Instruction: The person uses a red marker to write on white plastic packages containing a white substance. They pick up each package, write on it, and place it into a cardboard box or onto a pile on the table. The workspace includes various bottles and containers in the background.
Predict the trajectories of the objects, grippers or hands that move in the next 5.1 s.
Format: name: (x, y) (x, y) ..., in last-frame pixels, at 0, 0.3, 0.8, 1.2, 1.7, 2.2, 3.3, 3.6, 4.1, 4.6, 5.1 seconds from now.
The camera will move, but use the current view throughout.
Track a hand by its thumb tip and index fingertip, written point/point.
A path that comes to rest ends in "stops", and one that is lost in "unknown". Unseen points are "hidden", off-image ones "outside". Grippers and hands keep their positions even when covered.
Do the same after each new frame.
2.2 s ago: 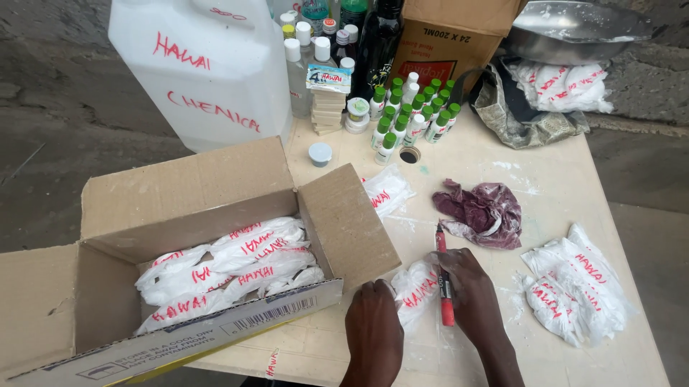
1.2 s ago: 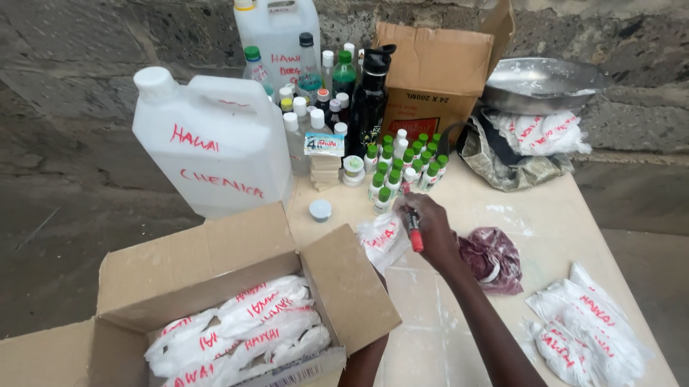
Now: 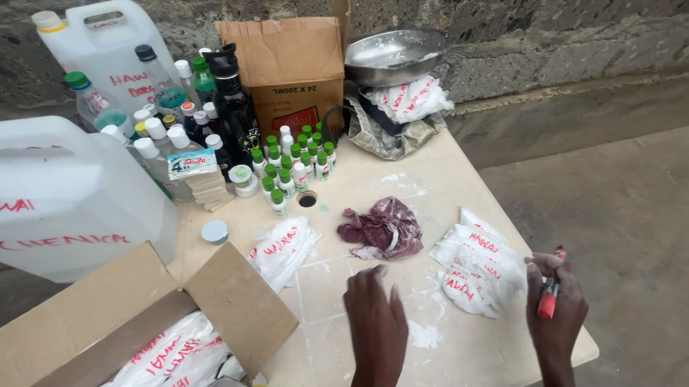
red marker: (550, 286) (559, 292) (529, 304) (527, 302) (536, 298) (514, 290) (528, 298) (543, 297) (439, 305) (403, 318) (379, 308)
small white plastic package: hidden hidden hidden hidden hidden hidden (494, 268) (495, 270) (396, 320) (364, 326) (358, 326)
left hand: (393, 288)/(387, 268) (453, 273)/(446, 259) (445, 258)/(455, 252) (442, 255)/(450, 245) (467, 255)/(469, 243) (468, 261)/(472, 261) (480, 266)/(475, 261) (478, 259)/(473, 266) (376, 316)/(370, 321) (362, 343)/(345, 332) (350, 346)/(345, 338)
right hand: (534, 266)/(533, 262) (539, 275)/(542, 273) (505, 296)/(518, 285) (511, 293)/(515, 282) (517, 287)/(520, 279) (511, 293)/(504, 274) (520, 297)/(514, 278) (521, 281)/(513, 277) (418, 302)/(415, 301) (385, 323)/(375, 311) (375, 306)/(358, 298)

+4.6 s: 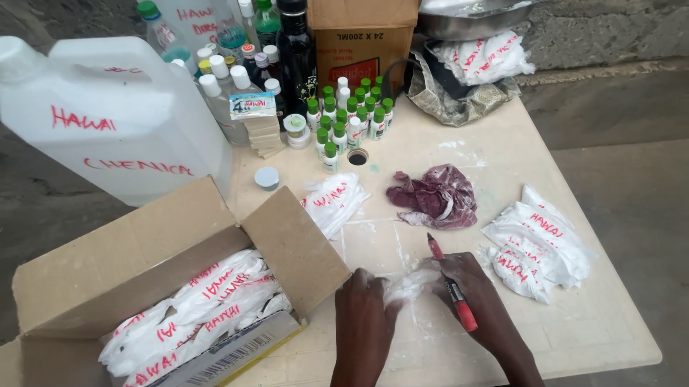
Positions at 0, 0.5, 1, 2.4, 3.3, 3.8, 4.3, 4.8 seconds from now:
red marker: (451, 284) (426, 271) (434, 323) (453, 335) (442, 328) (446, 329) (454, 328) (449, 328)
small white plastic package: (407, 286) (400, 285) (401, 274) (395, 280) stops
left hand: (402, 302)/(386, 289) (389, 303)/(385, 294) (395, 296)/(404, 281) (379, 313)/(386, 290) (375, 309)/(384, 289) (375, 309)/(385, 286) (377, 308)/(395, 280) (374, 315)/(392, 279)
right hand: (432, 286)/(422, 273) (422, 268)/(405, 257) (429, 315)/(413, 291) (420, 320)/(421, 316) (414, 313)/(415, 309) (420, 315)/(422, 313) (425, 311)/(425, 308) (419, 309)/(422, 308)

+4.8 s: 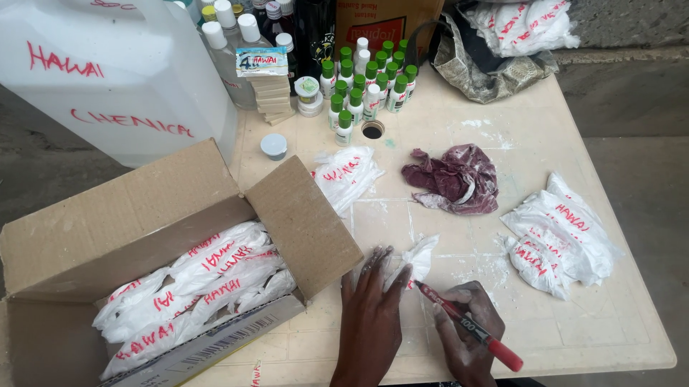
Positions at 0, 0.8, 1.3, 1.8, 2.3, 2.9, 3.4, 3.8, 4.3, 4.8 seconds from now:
red marker: (468, 325) (474, 322) (477, 315) (477, 310) (475, 309) (478, 311) (475, 297) (475, 302) (476, 298) (493, 304)
right hand: (437, 302)/(439, 301) (444, 300)/(446, 299) (448, 296)/(449, 294) (449, 292)/(447, 293) (447, 292)/(447, 290) (450, 291)/(450, 291) (448, 280)/(449, 277) (448, 283)/(448, 280) (450, 281)/(452, 281) (466, 281)/(466, 278)

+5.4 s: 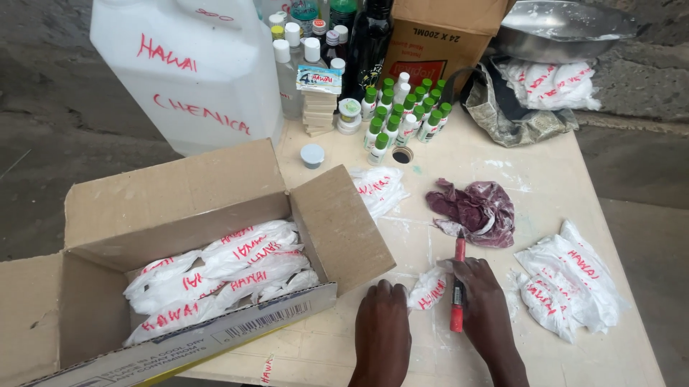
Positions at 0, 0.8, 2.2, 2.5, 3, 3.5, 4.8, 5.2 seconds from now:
red marker: (458, 283) (417, 204) (625, 333) (626, 332) (600, 320) (608, 328) (467, 305) (481, 322)
small white plastic package: (427, 289) (394, 219) stops
left hand: (399, 317)/(401, 305) (381, 257)/(373, 246) (538, 260)/(545, 271) (534, 263)/(540, 273) (536, 260)/(547, 265) (536, 262)/(554, 262) (394, 301)/(412, 301) (412, 318)/(419, 302)
right hand: (464, 291)/(448, 261) (413, 205)/(409, 192) (617, 327)/(611, 314) (614, 314)/(613, 310) (597, 322)/(596, 302) (592, 317)/(600, 312) (472, 306)/(460, 290) (469, 323)/(465, 299)

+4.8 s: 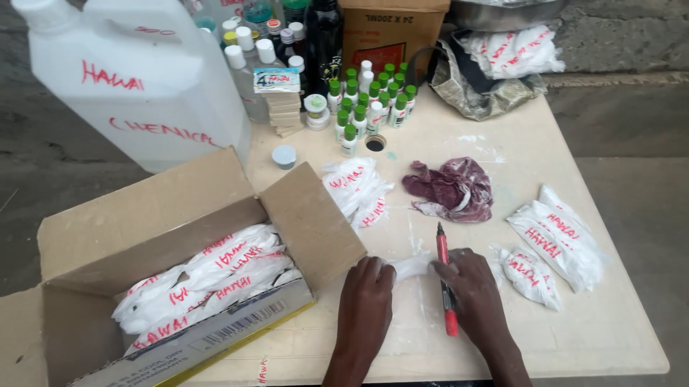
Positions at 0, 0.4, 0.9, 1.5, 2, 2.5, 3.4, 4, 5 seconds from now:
red marker: (446, 281) (459, 295) (463, 288) (458, 281) (459, 277) (462, 286) (453, 293) (448, 292) (460, 284)
left hand: (373, 286)/(389, 283) (390, 300)/(394, 284) (386, 285)/(393, 269) (380, 284)/(392, 265) (381, 288)/(395, 279) (404, 290)/(403, 263) (392, 292)/(400, 268) (407, 298)/(402, 275) (384, 296)/(385, 298)
right hand: (452, 281)/(437, 267) (449, 298)/(441, 274) (447, 287)/(442, 263) (451, 280)/(439, 261) (452, 272)/(446, 259) (456, 279)/(446, 258) (448, 283)/(441, 264) (450, 284)/(434, 261) (457, 281)/(447, 258)

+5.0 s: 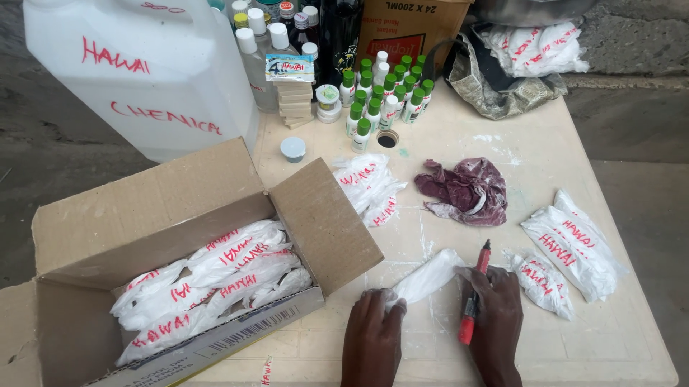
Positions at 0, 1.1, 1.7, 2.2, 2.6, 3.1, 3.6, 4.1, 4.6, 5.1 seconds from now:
red marker: (475, 293) (443, 306) (434, 303) (434, 305) (434, 303) (456, 310) (463, 335) (469, 337) (469, 337) (453, 329)
right hand: (471, 289)/(463, 266) (427, 296)/(427, 281) (414, 293)/(422, 280) (410, 297)/(423, 282) (410, 296)/(423, 281) (437, 294)/(437, 277) (439, 318)/(436, 310) (442, 326)/(438, 316) (441, 324)/(439, 315) (427, 318)/(422, 309)

